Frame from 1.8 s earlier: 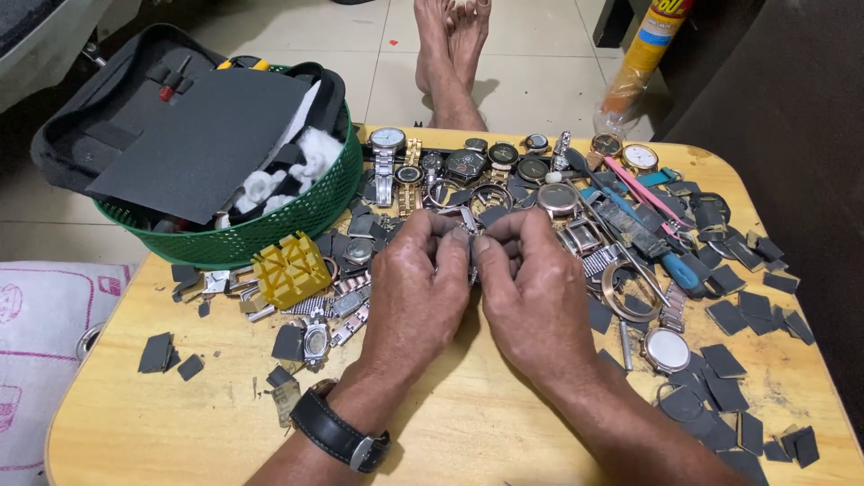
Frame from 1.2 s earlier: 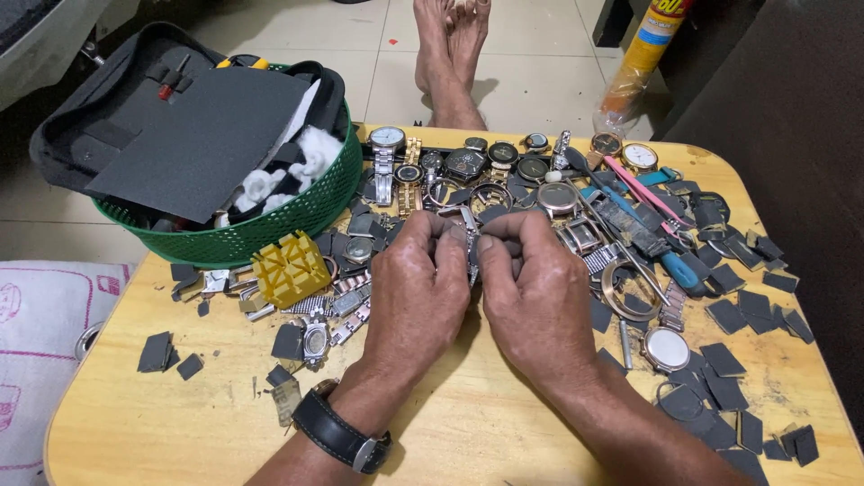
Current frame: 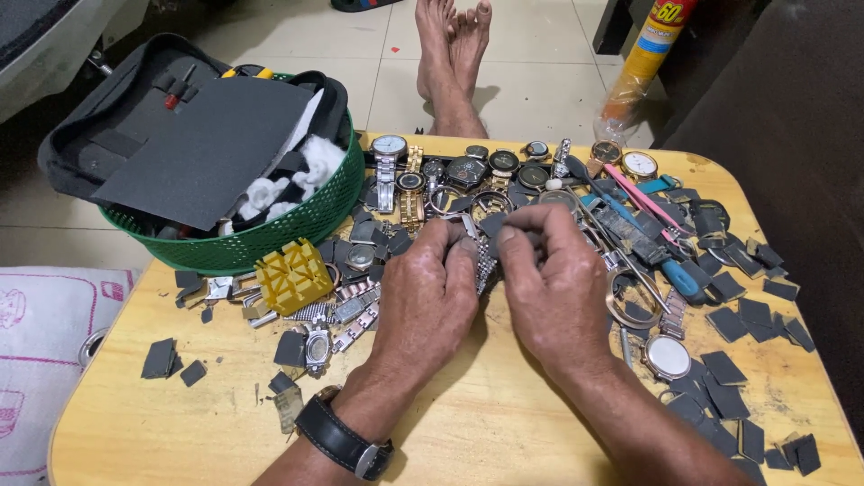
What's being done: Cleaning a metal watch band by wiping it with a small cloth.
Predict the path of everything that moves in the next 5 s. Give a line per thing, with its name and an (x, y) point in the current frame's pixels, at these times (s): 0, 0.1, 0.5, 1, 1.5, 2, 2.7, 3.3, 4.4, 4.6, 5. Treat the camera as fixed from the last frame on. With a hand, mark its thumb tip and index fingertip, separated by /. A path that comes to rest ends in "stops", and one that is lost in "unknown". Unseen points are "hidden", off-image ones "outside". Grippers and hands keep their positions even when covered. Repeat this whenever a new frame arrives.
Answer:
silver metal watch band with rectangular case: (483, 262) (485, 261) (489, 269) (493, 274) (489, 271) (475, 260) (467, 263) (492, 279) (478, 280) (475, 280) (484, 284)
left hand: (459, 247)/(476, 256) (458, 247)/(477, 255) (463, 254)/(481, 267) (466, 258)/(483, 272) (462, 257)/(482, 266) (447, 245)/(467, 251) (441, 236)/(451, 233) (466, 243)/(483, 262) (452, 235)/(472, 259) (450, 237)/(472, 259) (458, 241)/(479, 257)
right hand: (516, 236)/(507, 223) (523, 235)/(509, 219) (510, 252)/(496, 229) (503, 246)/(500, 239) (500, 245)/(497, 239) (492, 249)/(489, 241) (502, 241)/(501, 223) (507, 222)/(498, 251) (497, 243)/(492, 226) (490, 245)/(492, 229) (489, 239)/(506, 216)

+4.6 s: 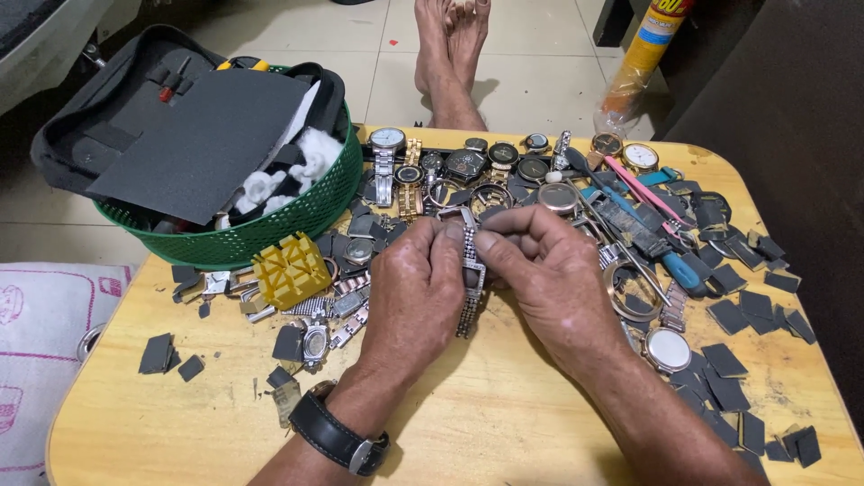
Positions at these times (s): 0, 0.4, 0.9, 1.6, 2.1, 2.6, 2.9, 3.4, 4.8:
silver metal watch band with rectangular case: (473, 274) (481, 278) (480, 279) (485, 276) (491, 274) (492, 271) (492, 279) (495, 282) (485, 267)
small dark gray abrasive cloth square: (482, 227) (492, 220) (494, 219) (491, 218) (497, 217) (495, 217) (495, 218) (496, 221) (492, 227)
left hand: (447, 230)/(469, 252) (456, 234)/(477, 251) (456, 233)/(475, 251) (459, 236)/(480, 256) (465, 239)/(486, 267) (465, 241)/(483, 269) (463, 243)/(484, 270) (476, 250)/(491, 264) (459, 244)/(481, 258)
right hand: (488, 238)/(490, 223) (487, 232)/(504, 209) (493, 235)/(508, 207) (502, 227)/(511, 205) (503, 223)/(519, 200) (504, 225)/(513, 204) (484, 234)/(505, 204) (495, 232)/(516, 199) (486, 240)/(503, 214)

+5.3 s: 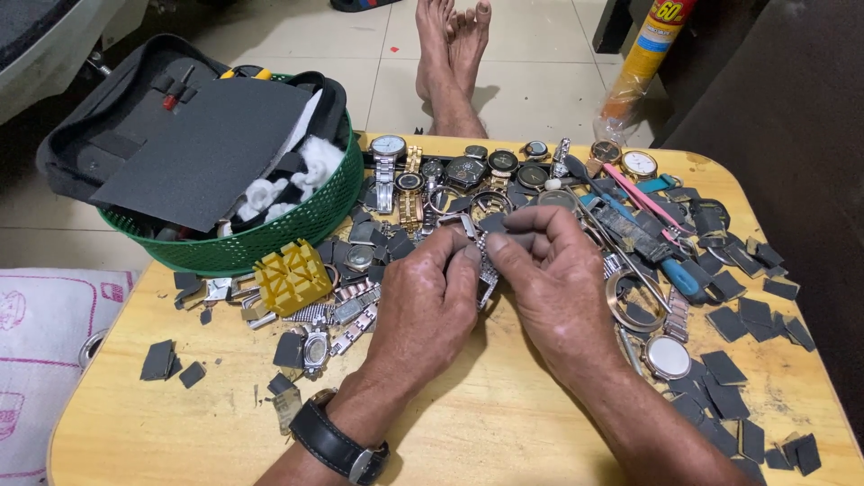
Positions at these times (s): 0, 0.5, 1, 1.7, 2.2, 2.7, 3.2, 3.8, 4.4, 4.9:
small dark gray abrasive cloth square: (493, 227) (486, 230) (486, 226) (487, 220) (487, 221) (486, 223) (485, 240) (593, 323) (568, 303) (565, 279)
left hand: (465, 253)/(485, 268) (453, 250)/(476, 261) (449, 245)/(469, 262) (453, 248)/(475, 260) (453, 251)/(477, 261) (452, 249)/(475, 260) (457, 256)/(480, 278) (473, 258)/(472, 287) stops
right hand: (496, 242)/(508, 221) (484, 243)/(495, 225) (469, 220)/(471, 206) (490, 231)/(497, 209) (491, 232)/(494, 214) (489, 239)/(496, 217) (487, 246)/(488, 216) (589, 294)/(579, 285) (576, 316)/(572, 284) (576, 281)/(574, 268)

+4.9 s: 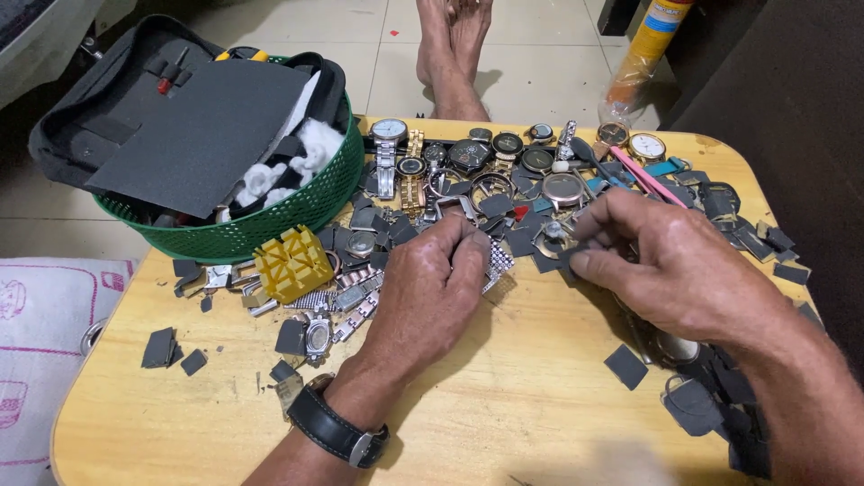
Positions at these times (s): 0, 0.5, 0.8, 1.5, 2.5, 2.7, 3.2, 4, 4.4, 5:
silver metal watch band with rectangular case: (498, 265) (499, 265) (501, 265) (501, 264) (499, 266) (498, 265) (500, 267) (490, 287) (489, 286) (488, 264)
small dark gray abrasive cloth square: (574, 263) hidden hidden hidden (565, 301) stops
small dark gray abrasive cloth square: (547, 262) (547, 262) (547, 262) (547, 262) (547, 262) (547, 262) (541, 252) (518, 230) stops
left hand: (481, 243)/(480, 271) (481, 243)/(482, 268) (481, 245)/(483, 268) (482, 247)/(484, 270) (480, 245)/(481, 270) (480, 245)/(482, 268) (481, 244)/(483, 268) (492, 248)/(499, 260) (488, 249)/(492, 266) (476, 236)/(489, 231)
right hand: (585, 266)/(583, 252) (551, 274)/(547, 274) (530, 277)/(565, 257) (550, 258)/(565, 269) (576, 226)/(589, 244) (566, 239)/(562, 240) (542, 267)/(548, 255) (512, 258)/(533, 214) (519, 255)/(527, 214) (532, 231)/(522, 236)

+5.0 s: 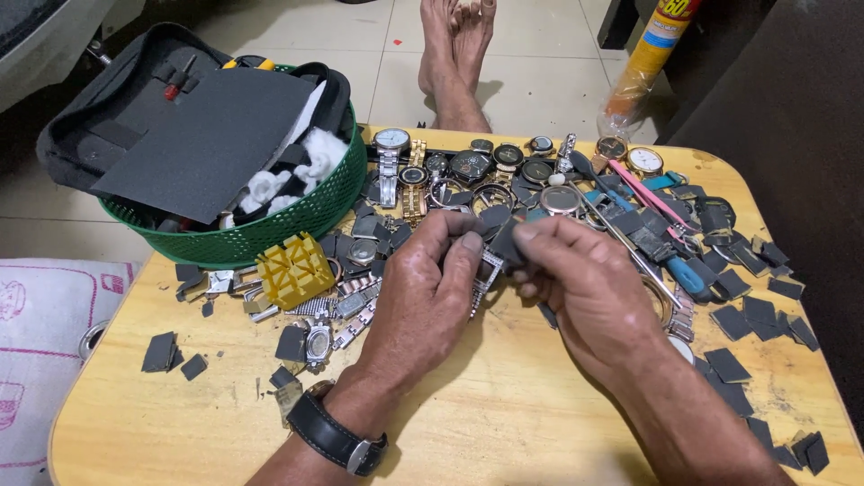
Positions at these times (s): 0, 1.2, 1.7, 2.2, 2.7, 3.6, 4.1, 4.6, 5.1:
silver metal watch band with rectangular case: (486, 274) (502, 269) (502, 277) (503, 280) (493, 277) (491, 273) (494, 268) (487, 264) (487, 266)
small dark gray abrasive cloth square: (509, 243) (503, 240) (499, 243) (501, 252) (503, 243) (498, 257) (502, 247) (499, 269) (498, 267)
left hand: (475, 246)/(487, 241) (489, 262)/(495, 269) (490, 264)/(500, 269) (484, 272)/(500, 277) (499, 285)/(507, 275) (480, 266)/(491, 267) (482, 262)/(494, 266) (477, 260)/(491, 256) (478, 263)/(487, 253)
right hand: (529, 241)/(520, 246) (516, 252)/(524, 238) (514, 256)/(514, 233) (514, 257)/(515, 236) (517, 253)/(515, 244) (504, 266)/(507, 259) stops

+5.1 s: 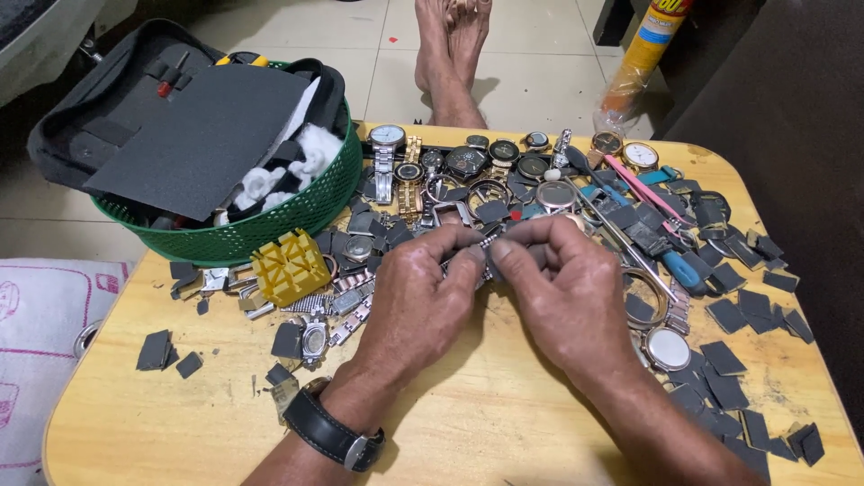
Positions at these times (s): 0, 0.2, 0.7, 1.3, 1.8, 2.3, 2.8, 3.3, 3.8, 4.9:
silver metal watch band with rectangular case: (483, 262) (495, 264) (502, 278) (497, 271) (501, 283) (490, 268) (492, 271) (494, 271) (495, 275) (459, 260)
small dark gray abrasive cloth square: (494, 263) (500, 240) (502, 242) (500, 242) (501, 244) (496, 244) (495, 240) (494, 243) (495, 247) (502, 252)
left hand: (474, 259)/(484, 249) (478, 262)/(491, 252) (492, 272)/(504, 277) (485, 261)/(497, 270) (487, 275)/(506, 278) (478, 255)/(489, 266) (482, 258)/(492, 264) (481, 259)/(494, 267) (483, 267)/(495, 264) (482, 257)/(489, 250)

